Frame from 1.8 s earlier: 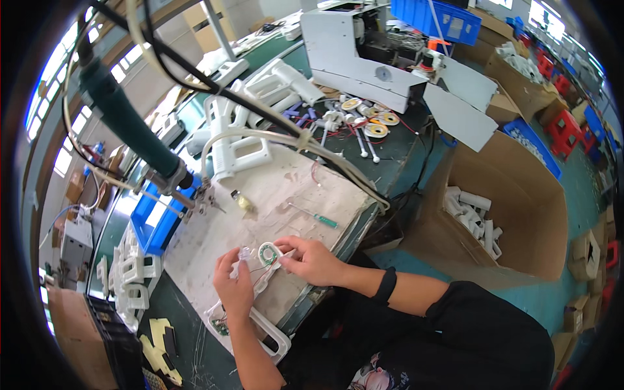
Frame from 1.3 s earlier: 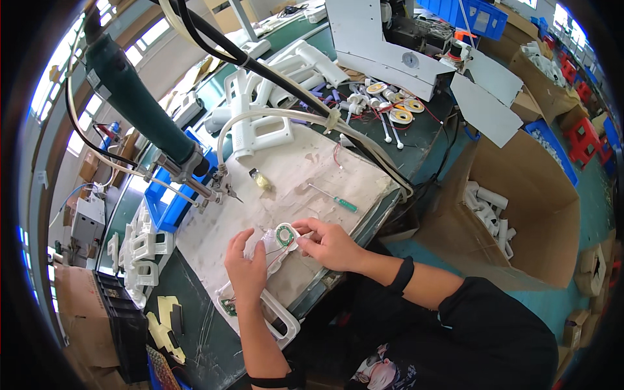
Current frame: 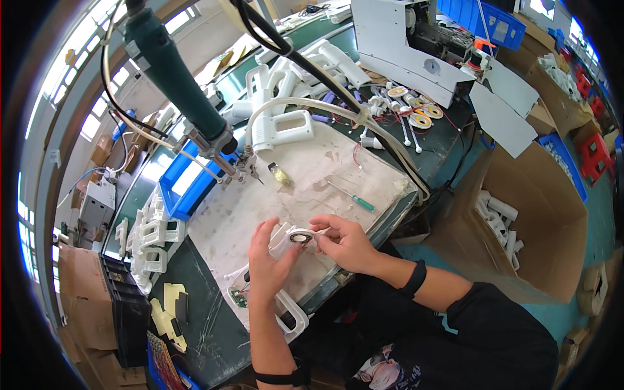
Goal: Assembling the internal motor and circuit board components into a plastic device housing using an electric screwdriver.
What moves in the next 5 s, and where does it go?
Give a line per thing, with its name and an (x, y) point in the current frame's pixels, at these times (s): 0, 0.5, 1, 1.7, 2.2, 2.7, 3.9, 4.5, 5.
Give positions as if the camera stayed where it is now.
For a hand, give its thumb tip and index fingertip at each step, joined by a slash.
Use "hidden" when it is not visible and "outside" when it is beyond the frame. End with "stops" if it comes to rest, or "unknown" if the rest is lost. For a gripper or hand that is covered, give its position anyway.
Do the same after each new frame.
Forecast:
white round plastic cap: (302, 236) (292, 236) (293, 236) (293, 236) (293, 236) (293, 236) (275, 245) (288, 249) (286, 249)
green ring circuit board: (300, 238) (291, 236) (293, 236) (293, 236) (293, 236) (293, 236) (268, 239) (284, 248) (282, 248)
dark green electric screwdriver: (177, 83) (177, 83) (177, 83) (177, 83) (177, 83) (177, 83) (194, 124) (195, 108) (181, 126)
left hand: (294, 246)/(281, 225) (286, 244)/(277, 228) (274, 260)/(260, 244) (224, 311)/(221, 303) (231, 319)/(230, 315) (220, 315)/(219, 308) (261, 241)/(267, 239) (280, 246)/(285, 239) (280, 245)/(286, 238)
right hand: (317, 236)/(310, 221) (256, 208)/(257, 158) (257, 188)/(269, 173) (292, 225)/(301, 218) outside outside (141, 82)/(161, 132) outside/(142, 88) (102, 129)/(136, 157)

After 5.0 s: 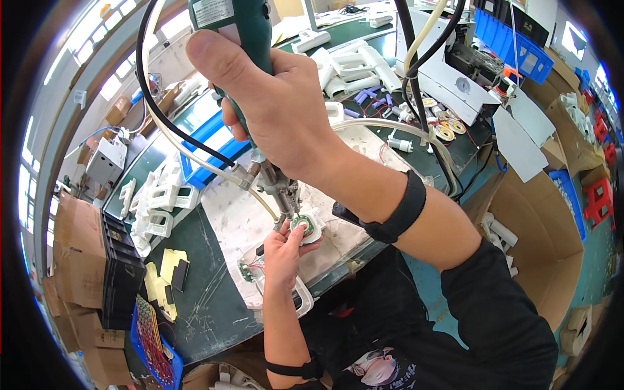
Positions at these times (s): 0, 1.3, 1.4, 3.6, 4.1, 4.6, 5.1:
white round plastic cap: (306, 228) (301, 229) (301, 228) (302, 233) (329, 224) (371, 305) (352, 314)
green ring circuit board: (302, 226) (297, 227) (298, 226) (296, 233) (285, 228) (307, 227) (307, 227)
dark green electric screwdriver: (246, 83) (247, 80) (247, 80) (258, 61) stops
left hand: (300, 224)/(306, 218) (297, 224)/(300, 217) (296, 224)/(298, 217) (299, 242)/(295, 236) (285, 238)/(282, 233) (204, 300)/(203, 295) (206, 301)/(207, 298)
right hand: (195, 49)/(205, 95) (199, 47)/(210, 94) (201, 43)/(211, 92) (310, 237)/(306, 223) (342, 227)/(335, 217) (375, 302)/(369, 302) (355, 310)/(350, 309)

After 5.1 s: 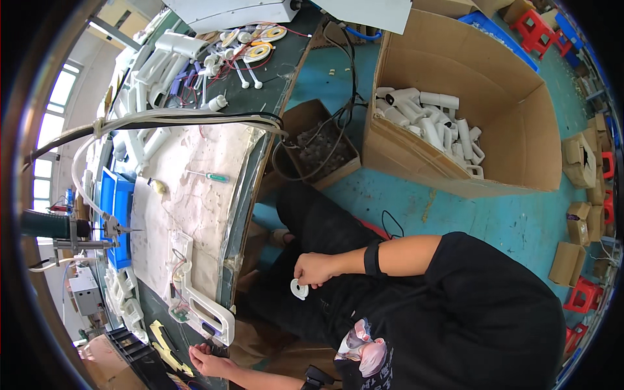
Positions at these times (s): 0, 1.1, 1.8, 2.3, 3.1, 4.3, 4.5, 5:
white round plastic cap: (299, 289) (279, 257) (271, 249) (275, 244) hidden hidden hidden hidden
right hand: (302, 282)/(301, 281) (283, 252)/(282, 252) (275, 244)/(275, 245) (276, 240)/(276, 240) (249, 194)/(245, 196) (216, 308)/(217, 312) (213, 330)/(216, 333) unknown

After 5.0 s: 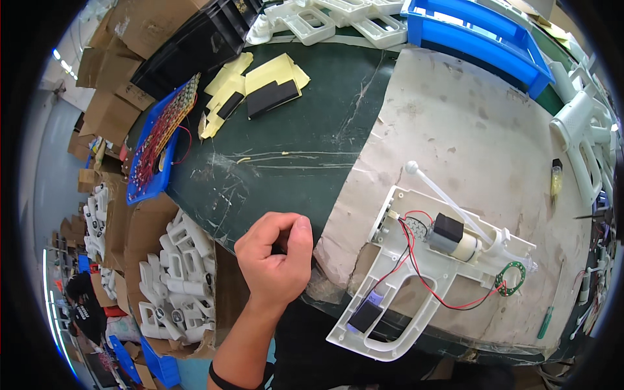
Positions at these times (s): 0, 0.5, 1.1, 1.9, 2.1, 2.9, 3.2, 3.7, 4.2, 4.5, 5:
small cardboard box of parts: hidden hidden hidden hidden hidden (371, 299) (385, 301) (386, 312) (392, 309) stops
left hand: (298, 221)/(302, 222) (298, 223)/(303, 226) (313, 215)/(311, 219) (318, 219)/(314, 226) (317, 217)/(315, 223) (297, 203)/(303, 204) (282, 306)/(283, 302) (424, 292)/(431, 271) (401, 271)/(405, 266) (391, 272)/(396, 268) (372, 272)/(376, 270)

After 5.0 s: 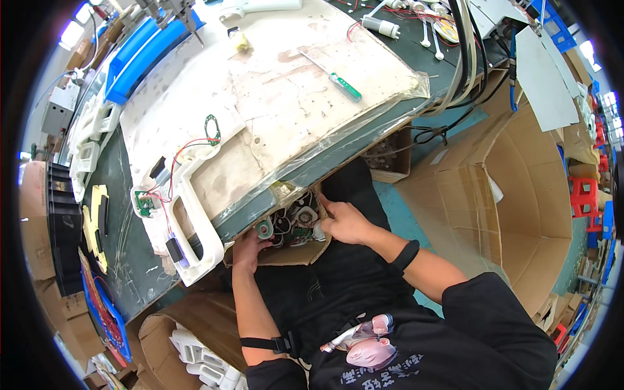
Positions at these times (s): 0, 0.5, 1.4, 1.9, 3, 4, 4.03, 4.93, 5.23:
white round cap with green insert: (264, 229) (265, 229) (224, 277) (221, 298) (250, 262) (250, 246) (251, 244) hidden hidden
left hand: (257, 228)/(262, 223) (263, 233)/(263, 222) (218, 278)/(220, 255) (213, 299)/(215, 285) (249, 270)/(242, 242) (257, 258)/(241, 235) (258, 256)/(242, 232) (287, 192)/(279, 178) (268, 221)/(257, 212)

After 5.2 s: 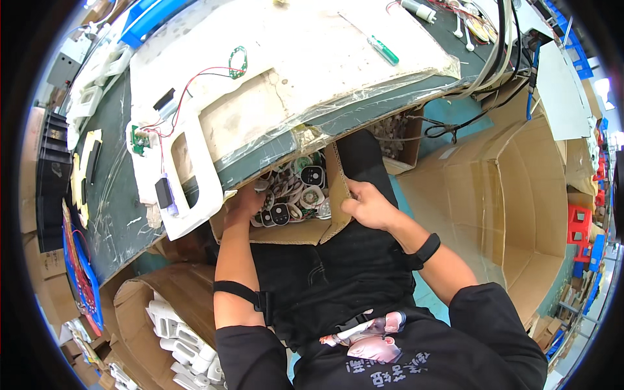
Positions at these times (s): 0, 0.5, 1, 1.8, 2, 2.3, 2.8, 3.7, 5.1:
white oval panel with green circuit board: hidden (255, 199) (255, 199) (255, 199) (255, 199) (255, 199) (255, 199) hidden (266, 177)
left hand: (266, 191)/(255, 180) (313, 156)/(303, 124) (296, 128)/(289, 119) (267, 168)/(262, 164) (267, 168)/(264, 166) (259, 169)/(255, 169) (317, 210)/(318, 179) (276, 181)/(264, 168) (248, 193)/(251, 186)

